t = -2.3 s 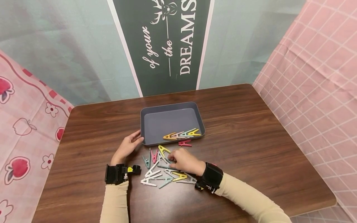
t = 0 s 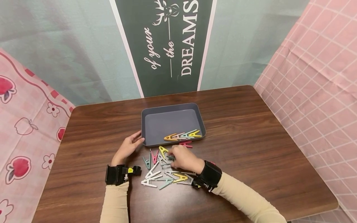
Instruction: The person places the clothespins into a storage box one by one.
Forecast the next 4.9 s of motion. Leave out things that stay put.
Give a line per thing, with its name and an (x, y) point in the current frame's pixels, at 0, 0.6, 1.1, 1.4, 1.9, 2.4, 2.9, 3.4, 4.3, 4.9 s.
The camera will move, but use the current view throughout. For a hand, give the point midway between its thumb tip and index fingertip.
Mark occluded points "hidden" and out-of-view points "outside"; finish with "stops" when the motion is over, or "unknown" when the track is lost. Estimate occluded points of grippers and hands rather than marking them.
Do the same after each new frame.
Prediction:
teal clothespin: (170, 159) (168, 153) (167, 149) (165, 148) (163, 144) (160, 136) (157, 133) (154, 137) (154, 141) (158, 140)
right hand: (173, 161) (169, 156) (167, 153) (165, 151) (163, 146) (162, 138) (158, 135) (156, 138) (160, 142) (161, 138)

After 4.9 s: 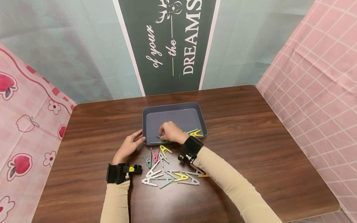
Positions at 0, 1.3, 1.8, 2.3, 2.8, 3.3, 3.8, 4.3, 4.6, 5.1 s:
orange clothespin: (205, 175) (205, 175) (205, 175) (205, 175) (205, 175) (203, 172) (202, 169) (198, 164) (189, 159) (177, 152)
right hand: (163, 137) (172, 145) (183, 145) (193, 157) (201, 169) (208, 177) (209, 174) (202, 168) (193, 163) (178, 154)

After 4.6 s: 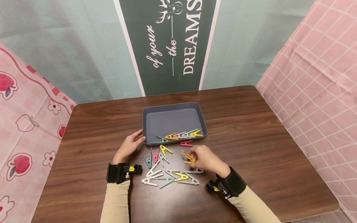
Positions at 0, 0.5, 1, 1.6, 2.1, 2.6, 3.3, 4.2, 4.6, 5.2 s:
orange clothespin: (190, 159) (178, 151) (169, 142) (162, 134) (159, 130) (153, 127) (150, 132) (151, 137) stops
right hand: (193, 162) (179, 153) (171, 146) (164, 138) (160, 134) (155, 130) (152, 134) (156, 140) (158, 137) (172, 129)

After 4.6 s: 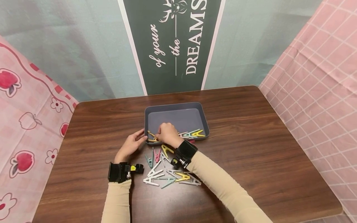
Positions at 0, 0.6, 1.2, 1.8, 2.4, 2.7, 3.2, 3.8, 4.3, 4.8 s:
gray clothespin: (196, 172) (196, 172) (196, 172) (196, 172) (196, 172) (195, 171) (194, 170) (194, 162) (195, 153) (196, 144)
right hand: (160, 137) (175, 129) (183, 136) (186, 149) (196, 167) (198, 172) (199, 172) (198, 163) (199, 154) (200, 144)

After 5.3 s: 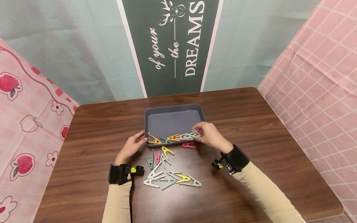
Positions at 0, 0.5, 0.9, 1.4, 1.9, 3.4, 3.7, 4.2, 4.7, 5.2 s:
gray clothespin: (196, 135) (195, 127) (196, 124) (195, 127) (194, 129) (198, 129) stops
right hand: (199, 136) (198, 128) (199, 125) (200, 126) (199, 128) (194, 147) (194, 157) (194, 167) (193, 176) (194, 180)

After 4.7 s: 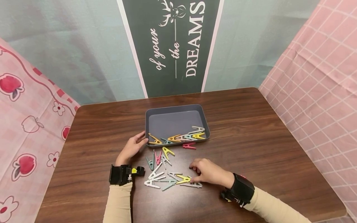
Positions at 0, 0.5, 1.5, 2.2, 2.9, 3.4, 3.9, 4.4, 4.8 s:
gray clothespin: (195, 184) (194, 178) (194, 167) (195, 152) (191, 142) (189, 132) (188, 128) stops
yellow clothespin: (185, 180) (185, 179) (184, 166) stops
right hand: (194, 177) (195, 181) (197, 170) (197, 155) (193, 142) (190, 133) (190, 128) stops

